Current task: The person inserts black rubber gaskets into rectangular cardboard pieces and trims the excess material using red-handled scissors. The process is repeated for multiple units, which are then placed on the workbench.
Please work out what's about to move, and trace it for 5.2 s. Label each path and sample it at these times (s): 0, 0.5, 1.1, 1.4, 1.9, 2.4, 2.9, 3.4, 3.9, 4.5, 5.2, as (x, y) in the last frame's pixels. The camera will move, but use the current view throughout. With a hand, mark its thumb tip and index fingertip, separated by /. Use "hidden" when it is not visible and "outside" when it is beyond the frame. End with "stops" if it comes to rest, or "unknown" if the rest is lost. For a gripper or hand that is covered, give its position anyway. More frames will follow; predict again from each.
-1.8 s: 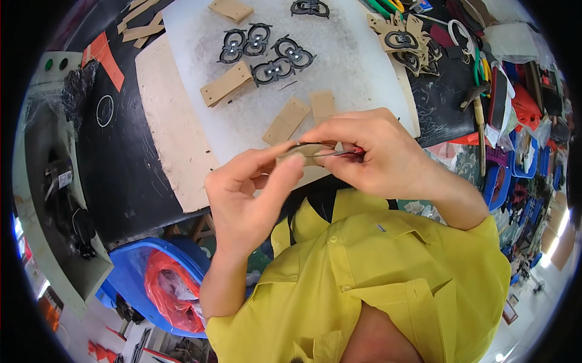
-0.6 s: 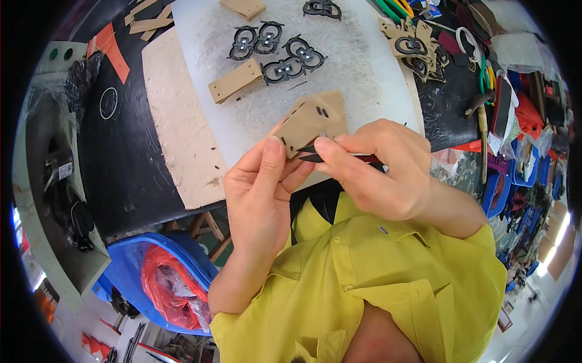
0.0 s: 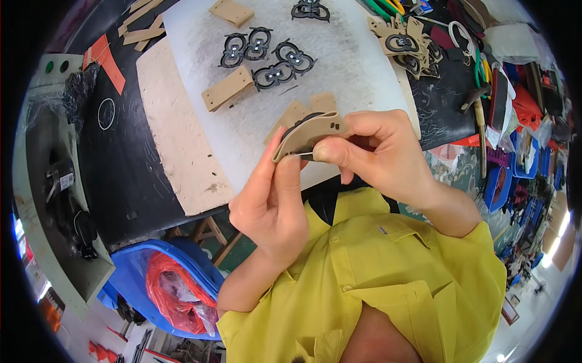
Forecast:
red-handled scissors: (311, 155) (387, 117) (375, 116) (449, 35) (367, 74) (342, 177) (365, 138) (357, 190) (348, 211) (380, 177) (378, 128)
cardboard piece with black gasket: (307, 132) (315, 153) (324, 164) (396, 48) (397, 37) stops
black figure-eight gasket: (274, 75) (274, 75) (274, 75) (281, 71) (299, 101) (288, 145) (302, 156) (294, 168) (309, 170) (308, 185) (325, 158)
rectangular cardboard piece: (288, 117) (288, 117) (288, 117) (288, 117) (288, 117) (288, 117) (288, 117) (288, 117) (288, 117) (304, 141) (318, 144)
left hand: (286, 158)/(278, 129) (271, 151)/(282, 138) (300, 157)/(306, 148) (277, 82)/(271, 71) (296, 103)/(288, 84) (280, 137)/(274, 121) (304, 151)/(297, 131) (292, 162)/(279, 152) (306, 181)/(290, 156) (264, 156)/(273, 147) (305, 182)/(297, 161)
right hand: (322, 156)/(327, 155) (344, 125)/(330, 122) (345, 135)/(341, 144) (413, 41)/(406, 44) (323, 92)/(323, 82) (323, 150)/(322, 134) (335, 141)/(325, 120) (328, 171)/(324, 158) (342, 179)/(324, 168) (325, 197)/(322, 175) (333, 161)/(332, 138)

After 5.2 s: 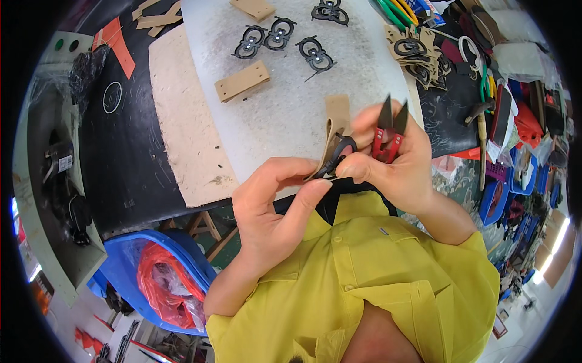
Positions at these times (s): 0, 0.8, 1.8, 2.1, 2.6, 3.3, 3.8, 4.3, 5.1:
red-handled scissors: (389, 132) (374, 153) (361, 139) (361, 128) (376, 145) (362, 170) (335, 180) (322, 190) (347, 126)
black figure-eight gasket: (336, 157) (330, 172) (317, 159) (315, 150) hidden hidden hidden hidden (295, 138)
rectangular cardboard piece: (331, 143) (327, 159) (314, 148) (313, 139) (315, 180) (305, 196) (295, 170) (314, 167) (302, 153)
left hand: (314, 180)/(308, 160) (312, 173)/(314, 157) (309, 166)/(288, 121) (308, 164)/(281, 112) (305, 174)/(304, 161) (308, 187)/(307, 176) (295, 163)/(292, 151) (311, 167)/(307, 155) (274, 156)/(279, 151)
right hand: (345, 161)/(345, 138) (333, 166)/(341, 145) (327, 165)/(329, 158) (327, 153)/(331, 149) (338, 158)/(335, 147) (362, 177)/(351, 164) (340, 187)/(338, 167) (342, 196)/(342, 185) (342, 150)/(337, 119)

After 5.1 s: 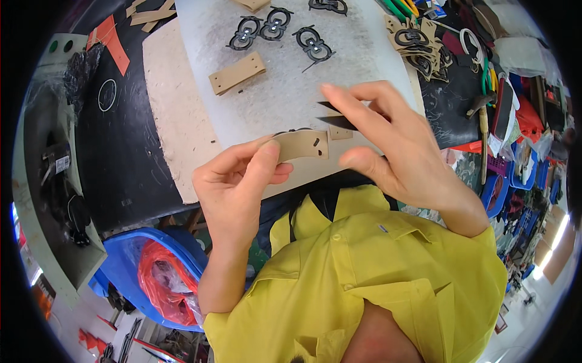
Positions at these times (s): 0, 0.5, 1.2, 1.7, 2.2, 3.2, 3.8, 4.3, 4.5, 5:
red-handled scissors: (347, 118) (364, 146) (340, 150) (407, 125) (423, 65) (372, 167) (380, 128) (366, 200) (364, 195) (412, 165)
black figure-eight gasket: (293, 131) (290, 127) (302, 110) (328, 114) hidden hidden hidden hidden hidden hidden
rectangular cardboard piece: (300, 146) (297, 140) (313, 123) (329, 128) (383, 48) stops
black figure-eight gasket: (313, 44) (313, 44) (313, 44) (313, 44) (324, 61) (310, 129) (311, 135) (324, 155) (339, 143) (359, 157)
rectangular cardboard piece: (340, 130) (340, 130) (340, 130) (340, 130) (340, 130) (340, 130) (340, 130) (340, 130) (340, 130) (349, 122)
left hand: (271, 149)/(277, 145) (272, 151)/(270, 140) (276, 145)/(286, 123) (310, 135)/(297, 110) (316, 58)/(310, 37) (300, 122)/(288, 116) (308, 131)/(302, 113) (313, 148)/(308, 132) (346, 151)/(338, 129) (307, 118)/(312, 107)
right hand: (342, 143)/(337, 110) (357, 147)/(349, 134) (340, 154)/(331, 140) (361, 133)/(360, 110) (383, 57)/(386, 46) (341, 147)/(347, 123) (343, 142)/(346, 123) (345, 176)/(356, 154) (365, 168)/(369, 153) (375, 160)/(376, 146)

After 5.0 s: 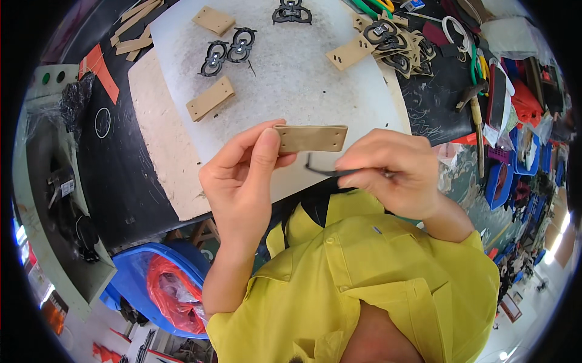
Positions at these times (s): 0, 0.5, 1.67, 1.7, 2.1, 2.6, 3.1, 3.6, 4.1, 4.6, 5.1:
red-handled scissors: (384, 173) (367, 130) (353, 134) (350, 141) (355, 185) (360, 157) (355, 176) (361, 160) (330, 130) (320, 168) (300, 190)
black figure-eight gasket: (329, 170) (322, 161) (314, 164) (314, 164) (301, 152) (300, 153) (299, 158) (297, 170) hidden hidden hidden
rectangular cardboard piece: (310, 139) (304, 155) (309, 151) (308, 150) (311, 145) (298, 179) (293, 176) (306, 181) (280, 184) (284, 195) (269, 174)
left hand: (272, 138)/(278, 126) (277, 165)/(288, 147) (312, 184)/(298, 145) (310, 182)/(296, 144) (280, 165)/(283, 143) (310, 188)/(286, 155) (304, 187)/(289, 159) (307, 180)/(300, 172) (277, 172)/(277, 173) (281, 183)/(279, 178) (259, 166)/(259, 159)
right hand: (346, 172)/(342, 159) (333, 160)/(321, 153) (323, 170)/(332, 160) (323, 173)/(331, 162) (315, 171)/(323, 157) (318, 155)/(321, 152) (324, 159)/(318, 151) (319, 160)/(317, 163) (324, 154)/(312, 125) (335, 168)/(319, 160) (308, 197)/(298, 184)

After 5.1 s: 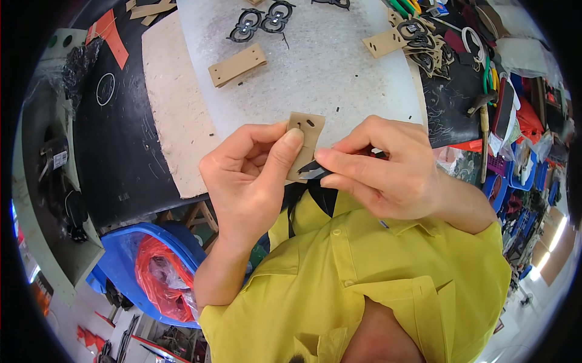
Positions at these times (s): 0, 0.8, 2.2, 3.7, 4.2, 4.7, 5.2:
red-handled scissors: (332, 166) (368, 110) (345, 145) (367, 176) (350, 176) (350, 136) (323, 183)
rectangular cardboard piece: (303, 145) (310, 137) (318, 121) (373, 27) stops
black figure-eight gasket: (246, 25) (246, 25) (246, 25) (307, 135) (305, 145) (278, 145) (279, 149)
left hand: (291, 136)/(291, 129) (304, 150)/(286, 114) (284, 139)/(293, 111) (299, 129)/(295, 118) (297, 145)/(292, 134) (291, 136)/(275, 119) (285, 139)/(271, 133)
right hand: (337, 175)/(333, 159) (335, 133)/(325, 119) (337, 152)/(336, 137) (336, 142)/(339, 124) (341, 157)/(341, 136) (320, 148)/(324, 135) (331, 164)/(332, 141)

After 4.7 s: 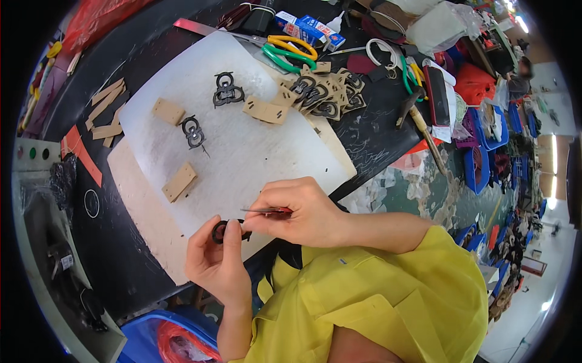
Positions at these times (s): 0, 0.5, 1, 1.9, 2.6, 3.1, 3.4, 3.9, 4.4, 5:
red-handled scissors: (273, 212) (263, 254) (299, 225) (274, 225) (296, 224) (291, 214) (282, 189) (288, 210) (298, 193) (299, 225)
black figure-eight gasket: (231, 231) (232, 235) (244, 190) (225, 242) (256, 238) (256, 233) (250, 228) (243, 214) (240, 219) (251, 236)
rectangular cardboard piece: (179, 181) (179, 181) (179, 181) (224, 214) (249, 226) (254, 224) (249, 221) (243, 203) (252, 229) (265, 243)
left hand: (232, 226)/(216, 218) (229, 229)/(218, 228) (216, 211)/(206, 200) (201, 230)/(203, 209) (233, 234)/(238, 221) (248, 239)/(244, 224) (252, 237)/(232, 207) (232, 224)/(226, 205) (257, 240)/(242, 220) (264, 239)/(258, 227)
right hand: (252, 230)/(253, 219) (269, 236)/(255, 225) (279, 202)/(262, 194) (248, 236)/(236, 231) (268, 230)/(267, 220) (260, 230)/(267, 212) (257, 224)/(262, 215) (259, 224)/(262, 216) (267, 209)/(261, 210) (271, 221)/(272, 220)

